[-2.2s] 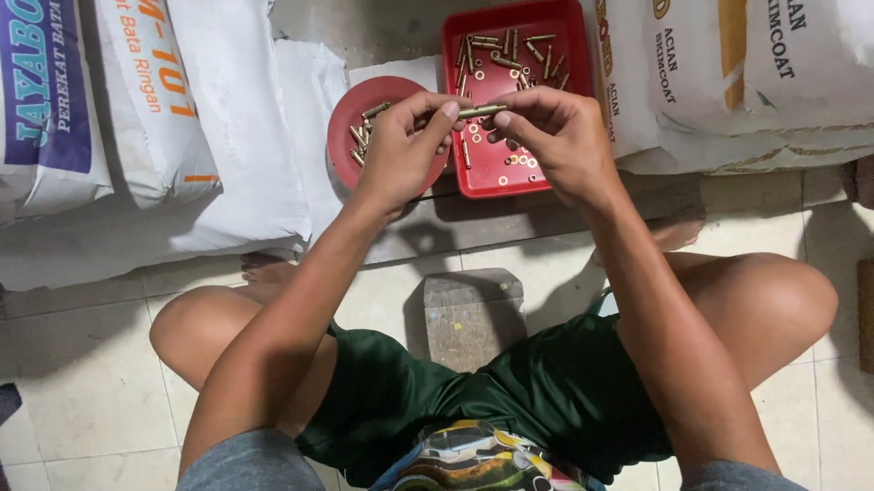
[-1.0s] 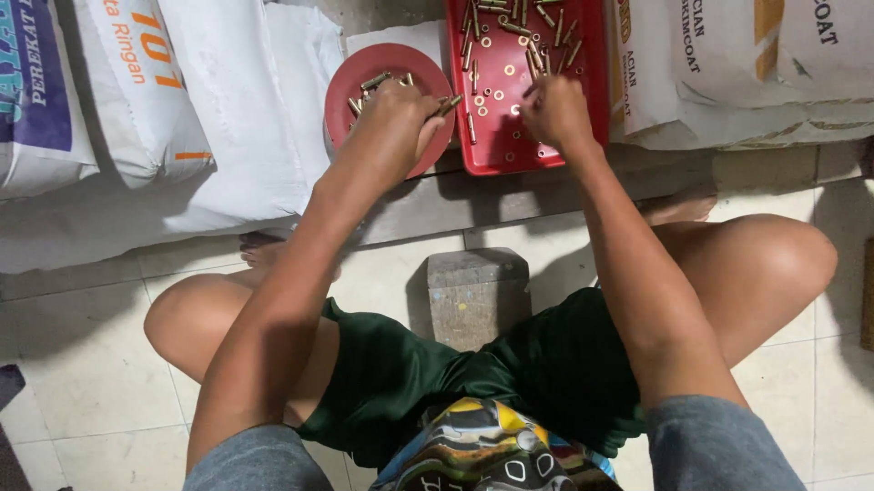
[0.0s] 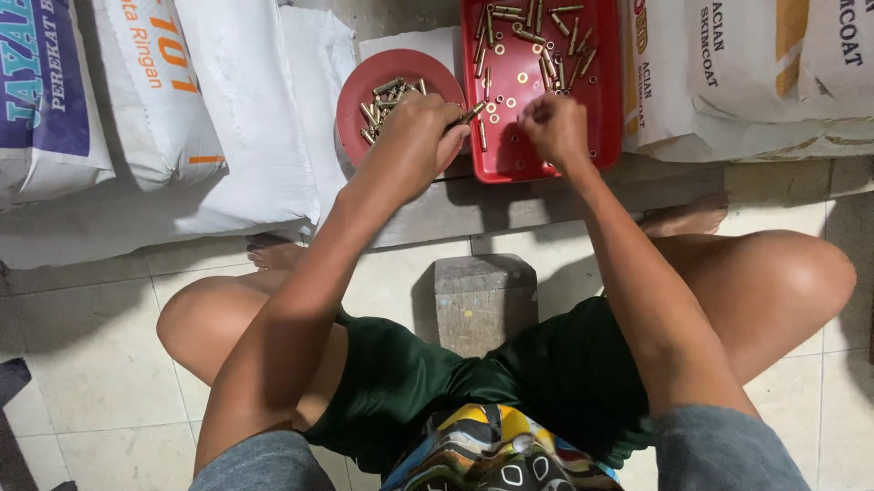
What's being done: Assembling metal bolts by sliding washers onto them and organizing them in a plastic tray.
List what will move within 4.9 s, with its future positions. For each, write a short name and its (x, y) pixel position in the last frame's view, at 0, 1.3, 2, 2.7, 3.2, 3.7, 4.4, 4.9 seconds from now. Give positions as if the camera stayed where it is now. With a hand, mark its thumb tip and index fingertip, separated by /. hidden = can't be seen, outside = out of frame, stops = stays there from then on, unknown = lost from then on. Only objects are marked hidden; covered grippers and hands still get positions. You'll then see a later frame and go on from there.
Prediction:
brass anchor bolt: (470, 115) (494, 82) (471, 106) (463, 88) (485, 82) (491, 90) (489, 83) (489, 68)
flat metal washer: hidden (508, 65) (482, 98) (480, 76) (499, 74) (504, 84) (503, 76) (508, 59)
left hand: (460, 130)/(462, 119) (492, 103)/(492, 92) (462, 123)/(463, 114) (448, 108)/(450, 92) (466, 105)/(474, 88) (471, 110)/(483, 92) (474, 103)/(480, 91) (468, 91)/(476, 65)
right hand: (526, 118)/(526, 115) (519, 68)/(513, 61) (514, 108)/(522, 96) (511, 10)/(514, 6) (518, 84)/(516, 59) (520, 90)/(529, 72) (512, 81)/(507, 62) (518, 61)/(518, 57)

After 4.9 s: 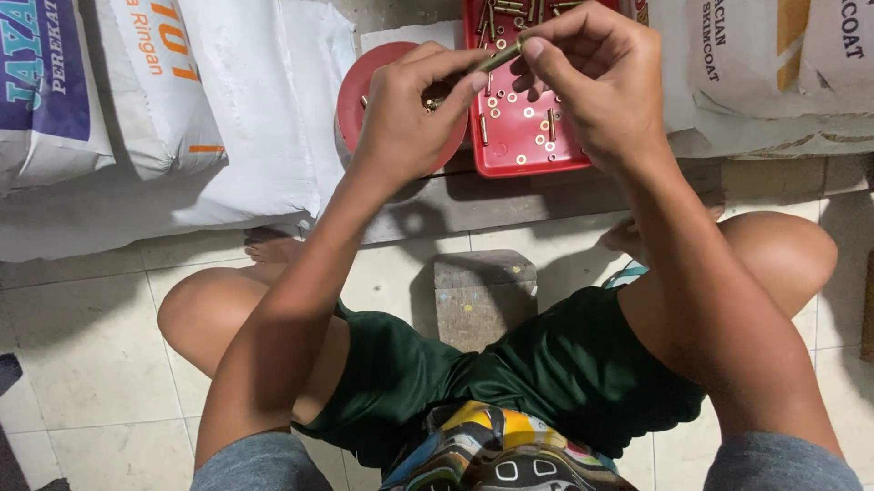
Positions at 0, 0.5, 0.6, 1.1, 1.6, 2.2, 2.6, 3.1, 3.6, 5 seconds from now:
brass anchor bolt: (501, 57) (495, 56) (494, 54) hidden hidden (574, 60) (558, 58) (529, 68) (544, 74) (497, 95)
flat metal washer: (520, 48) (516, 48) (513, 46) hidden hidden hidden hidden hidden hidden (506, 83)
left hand: (480, 80)/(489, 54) (475, 74)/(485, 54) (475, 73)/(485, 53) (491, 83)/(497, 60) (273, 300)/(255, 306) (330, 301)/(301, 310) (327, 303)/(309, 307) (301, 287)/(297, 283) (330, 194)/(281, 123) (492, 111)/(490, 115)
right hand: (529, 51)/(530, 47) (528, 50)/(519, 32) (525, 55)/(516, 33) (534, 47)/(530, 50) (615, 43)/(627, 38) (617, 44)/(616, 46) (606, 44)/(606, 37) (563, 57)/(554, 47) (575, 61)/(564, 43) (545, 56)/(548, 69)

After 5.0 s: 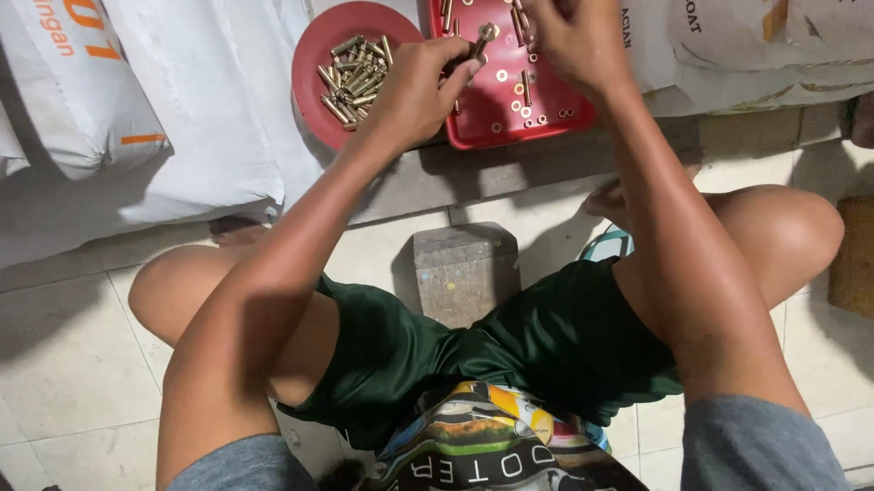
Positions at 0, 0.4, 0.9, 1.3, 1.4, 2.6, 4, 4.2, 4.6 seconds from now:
right hand: outside/(534, 14) (556, 110)/(556, 98) (541, 102)/(550, 93) (523, 44)/(519, 6) (527, 48)/(518, 12) (506, 43)/(515, 24) (523, 44)/(509, 11) (518, 10)/(526, 11) (523, 36)/outside

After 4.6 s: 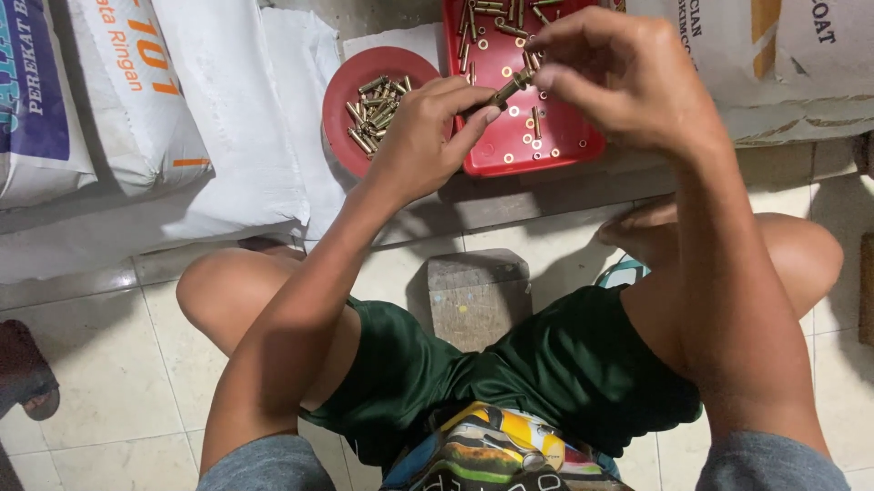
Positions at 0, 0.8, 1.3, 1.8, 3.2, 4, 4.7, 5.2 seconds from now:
brass anchor bolt: (508, 91) (449, 94) (428, 93) (424, 85) hidden hidden hidden hidden
brass anchor bolt: hidden (477, 128) (477, 128) (477, 128) (477, 128) (477, 128) (490, 117) (500, 109)
flat metal washer: (519, 82) (462, 87) (443, 85) hidden hidden hidden hidden hidden
small hex nut: (527, 76) (469, 83) (450, 81) hidden hidden hidden hidden hidden
left hand: (491, 113)/(494, 107) (432, 114)/(434, 104) (415, 113)/(418, 97) (411, 104)/(412, 91) (386, 87)/(361, 49) (474, 86)/(480, 72) (496, 89)/(494, 75) (470, 123)/(468, 108)
right hand: (544, 81)/(538, 48) (473, 107)/(458, 71) (457, 89)/(458, 83) (445, 73)/(451, 77) (443, 52)/(446, 26) (492, 149)/(493, 113) (485, 146)/(478, 129) (495, 112)/(496, 99)

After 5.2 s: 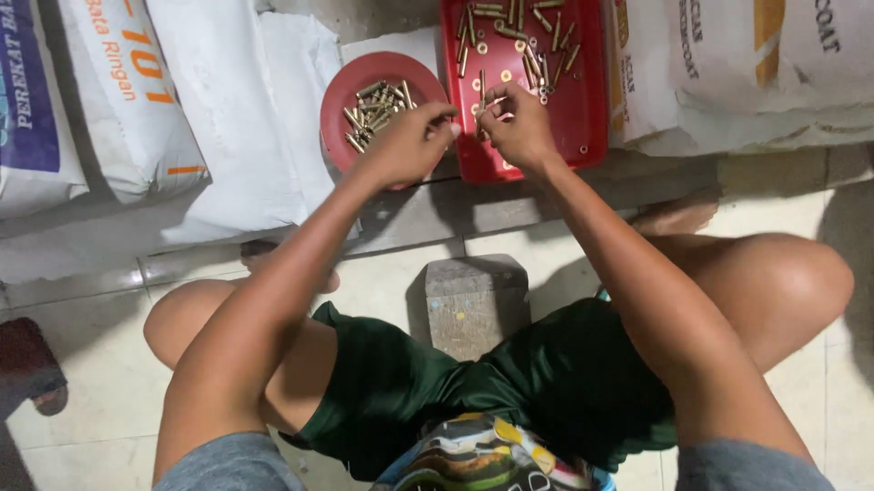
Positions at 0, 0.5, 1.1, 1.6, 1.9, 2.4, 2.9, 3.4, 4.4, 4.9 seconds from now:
brass anchor bolt: (485, 115) (463, 124) (457, 120) (460, 130) (445, 121) (437, 108) (446, 100) (439, 95) (453, 96) (459, 96)
left hand: (452, 131)/(452, 114) (462, 146)/(467, 123) (455, 138)/(450, 142) (453, 144)/(455, 132) (442, 133)/(443, 119) (433, 120)/(435, 106) (445, 115)/(444, 105) (441, 113)/(440, 115) (450, 108)/(454, 92) (458, 110)/(457, 101)
right hand: (483, 116)/(485, 103) (475, 116)/(477, 103) (468, 102)/(471, 106) (507, 163)/(520, 155) (513, 159)/(516, 147) (520, 148)/(521, 138) (517, 146)/(517, 132) (528, 145)/(532, 137) (471, 79)/(469, 69) (471, 76)/(467, 67)

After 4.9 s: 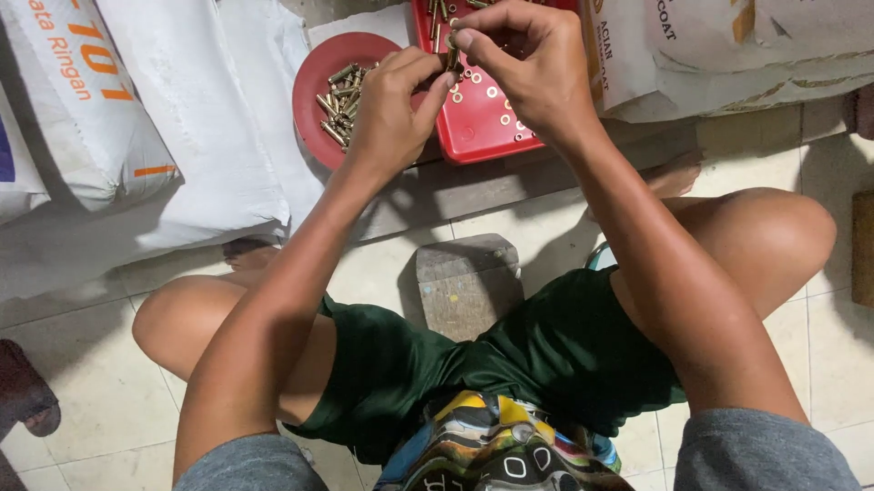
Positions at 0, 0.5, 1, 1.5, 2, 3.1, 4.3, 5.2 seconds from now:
brass anchor bolt: (452, 60) (469, 90) (459, 84) (438, 59) (444, 67) (471, 68) (431, 56) (471, 33)
flat metal washer: (453, 40) (482, 83) (472, 76) (451, 49) (461, 56) (486, 59) (449, 47) (495, 31)
small hex nut: hidden hidden hidden (464, 43) (472, 48) (498, 54) (456, 45) (430, 39)
left hand: (449, 79)/(448, 71) (455, 104)/(463, 79) (442, 105)/(451, 85) (419, 89)/(423, 70) (427, 93)/(433, 72) (445, 96)/(454, 75) (410, 77)/(413, 61) (443, 42)/(456, 16)
right hand: (461, 41)/(457, 32) (537, 132)/(550, 124) (514, 68)/(511, 54) (476, 61)/(457, 37) (485, 64)/(469, 35) (512, 48)/(511, 40) (463, 72)/(445, 30) (501, 15)/(505, 62)

